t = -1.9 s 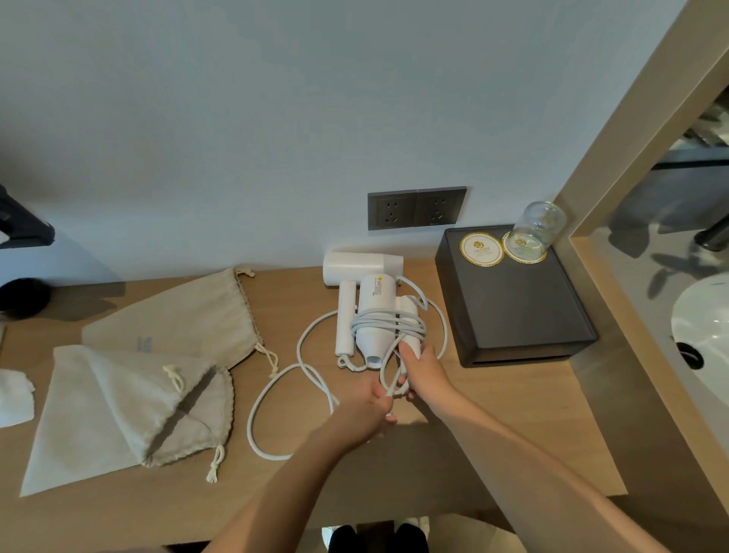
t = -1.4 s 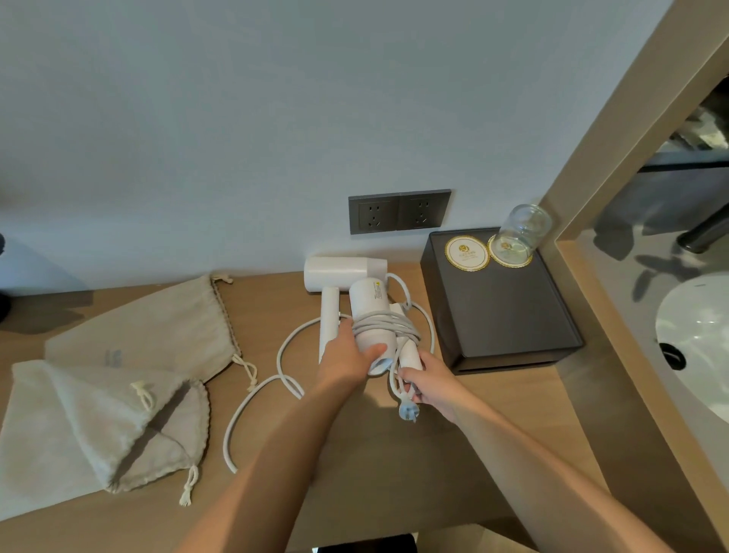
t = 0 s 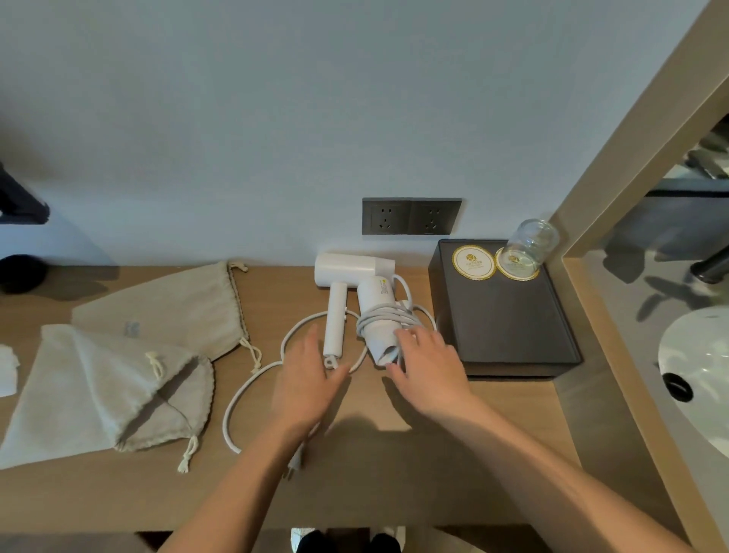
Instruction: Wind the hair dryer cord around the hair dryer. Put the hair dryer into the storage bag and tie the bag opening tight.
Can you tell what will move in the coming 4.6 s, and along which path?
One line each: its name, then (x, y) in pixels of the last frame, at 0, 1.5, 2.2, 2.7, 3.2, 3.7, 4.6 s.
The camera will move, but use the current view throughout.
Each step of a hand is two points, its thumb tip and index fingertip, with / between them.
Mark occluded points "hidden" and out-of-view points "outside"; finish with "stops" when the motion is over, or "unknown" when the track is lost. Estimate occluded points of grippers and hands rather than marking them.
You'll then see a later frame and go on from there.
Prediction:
white hair dryer with wound cord: (383, 319) (374, 315) (374, 315) (374, 315) (385, 321) (381, 319) (374, 379)
beige drawstring storage bag: (102, 393) (127, 368) (261, 320) (281, 349) (292, 350) (294, 346) (296, 318)
left hand: (350, 360)/(318, 321) (77, 301)/(93, 281) (237, 340)/(233, 351) (277, 355)/(273, 382) (269, 381)/(270, 388) (311, 373)/(287, 367) (334, 342)/(317, 350)
right hand: (386, 356)/(395, 326) (204, 372)/(210, 383) (333, 332)/(332, 329) (394, 334)/(393, 331) (409, 353)/(407, 356) (415, 346)/(409, 355) (415, 395)/(420, 415)

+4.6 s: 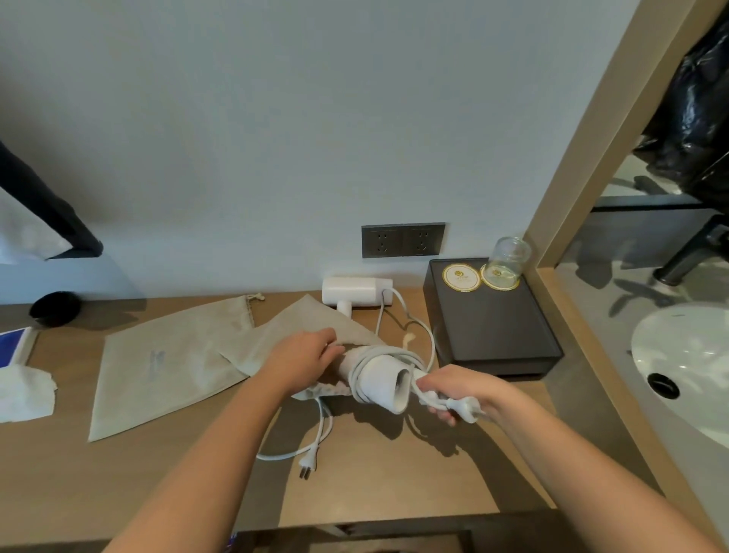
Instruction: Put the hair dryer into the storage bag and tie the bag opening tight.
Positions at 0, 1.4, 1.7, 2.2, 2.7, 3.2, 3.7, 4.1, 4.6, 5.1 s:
white hair dryer with wound cord: (379, 374) (329, 376) (317, 372) (289, 320) (341, 365) hidden hidden hidden hidden hidden
beige drawstring storage bag: (310, 324) (319, 344) (314, 347) (275, 335) (322, 386) (327, 384) (328, 364) (333, 359) (338, 363) (346, 372)
left hand: (343, 343)/(329, 353) (318, 327)/(316, 341) (299, 316)/(289, 331) (236, 220)/(230, 234) (299, 280)/(289, 300) (289, 305)/(260, 337) (252, 296)/(225, 332) (216, 280)/(224, 296) (210, 267)/(202, 302) (293, 294)/(285, 300)
right hand: (415, 385)/(421, 403) (369, 362)/(376, 365) (368, 349)/(373, 369) (328, 263)/(333, 278) (379, 309)/(391, 306) (403, 307)/(411, 311) (407, 276)/(419, 305) (437, 261)/(440, 275) (470, 244)/(480, 267) (432, 259)/(426, 273)

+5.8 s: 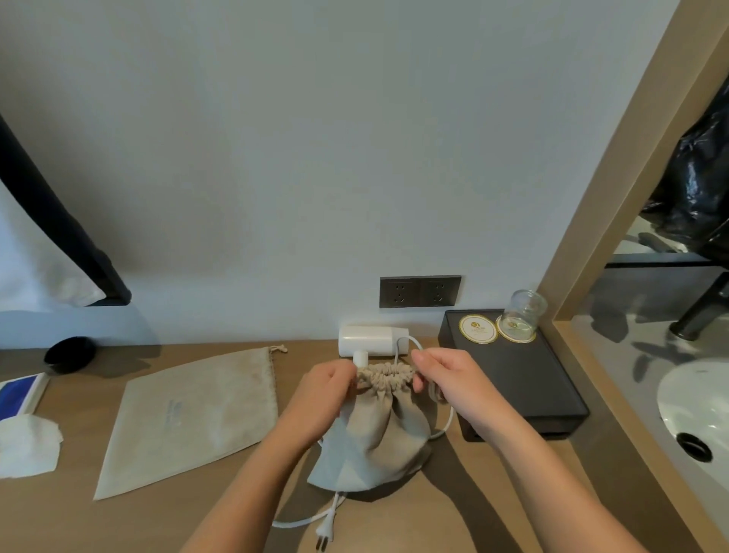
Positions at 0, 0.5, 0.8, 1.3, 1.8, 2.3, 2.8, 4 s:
beige drawstring storage bag: (376, 433) (373, 440) (376, 448) (375, 453) (369, 452) (372, 465) stops
left hand: (353, 364)/(345, 391) (354, 365)/(323, 388) (355, 357)/(327, 389) (368, 354)/(335, 393) (337, 362)/(313, 394) (361, 351)/(348, 375) (379, 337)/(372, 350) (352, 388)/(354, 393)
right hand: (413, 349)/(425, 389) (413, 369)/(430, 383) (420, 361)/(444, 388) (417, 378)/(425, 410) (411, 367)/(436, 395) (386, 359)/(372, 377) (354, 390)/(349, 412) (375, 377)/(375, 407)

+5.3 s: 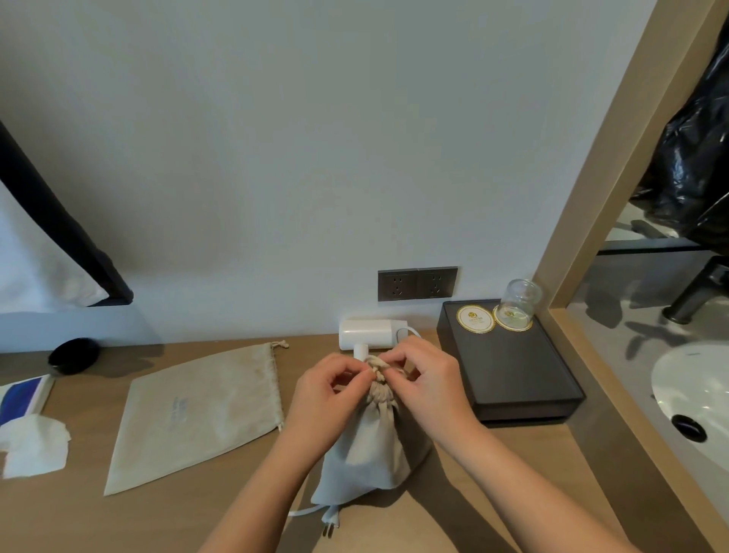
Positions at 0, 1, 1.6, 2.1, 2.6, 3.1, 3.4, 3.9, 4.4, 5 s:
left hand: (369, 372)/(378, 376) (377, 363)/(391, 375) (341, 368)/(347, 374) (356, 368)/(362, 378) (342, 369)/(348, 375) (373, 354)/(378, 353) (378, 346)/(382, 334) (378, 377)/(367, 402) (378, 380)/(388, 377) (411, 377)/(414, 379)
right hand: (382, 367)/(382, 364) (384, 371)/(386, 367) (412, 372)/(408, 373) (423, 358)/(417, 370) (425, 361)/(417, 366) (381, 377)/(391, 392) (369, 366)/(372, 399) (399, 360)/(409, 386) (403, 391)/(396, 397) (412, 377)/(411, 371)

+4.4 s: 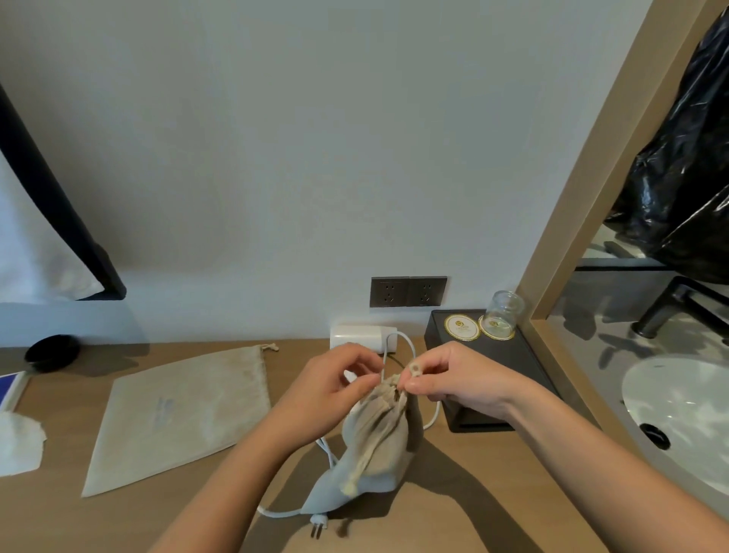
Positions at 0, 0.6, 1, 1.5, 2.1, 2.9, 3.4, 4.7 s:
beige drawstring storage bag: (367, 452) (369, 452) (370, 454) (371, 449) (374, 450) (375, 453) (372, 448) (386, 429)
left hand: (378, 375)/(387, 372) (408, 374)/(410, 377) (399, 367)/(403, 375) (402, 372)/(408, 372) (405, 370)/(411, 368) (390, 369)/(393, 372) (380, 355)/(378, 361) (377, 398)/(367, 369)
right hand: (401, 387)/(395, 391) (409, 375)/(409, 368) (407, 369)/(412, 369) (411, 370)/(415, 372) (413, 372)/(416, 375) (410, 377)/(410, 379) (411, 382)/(417, 390) (388, 398)/(393, 375)

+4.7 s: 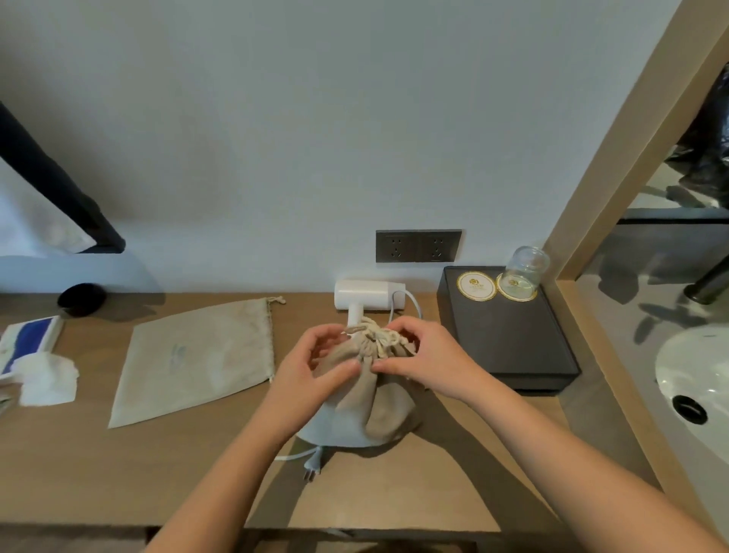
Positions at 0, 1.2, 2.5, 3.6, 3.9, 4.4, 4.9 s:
beige drawstring storage bag: (364, 397) outside outside outside outside outside (453, 548)
left hand: (358, 365)/(349, 334) outside outside outside outside outside outside
right hand: (370, 366)/(377, 341) outside outside outside outside outside outside

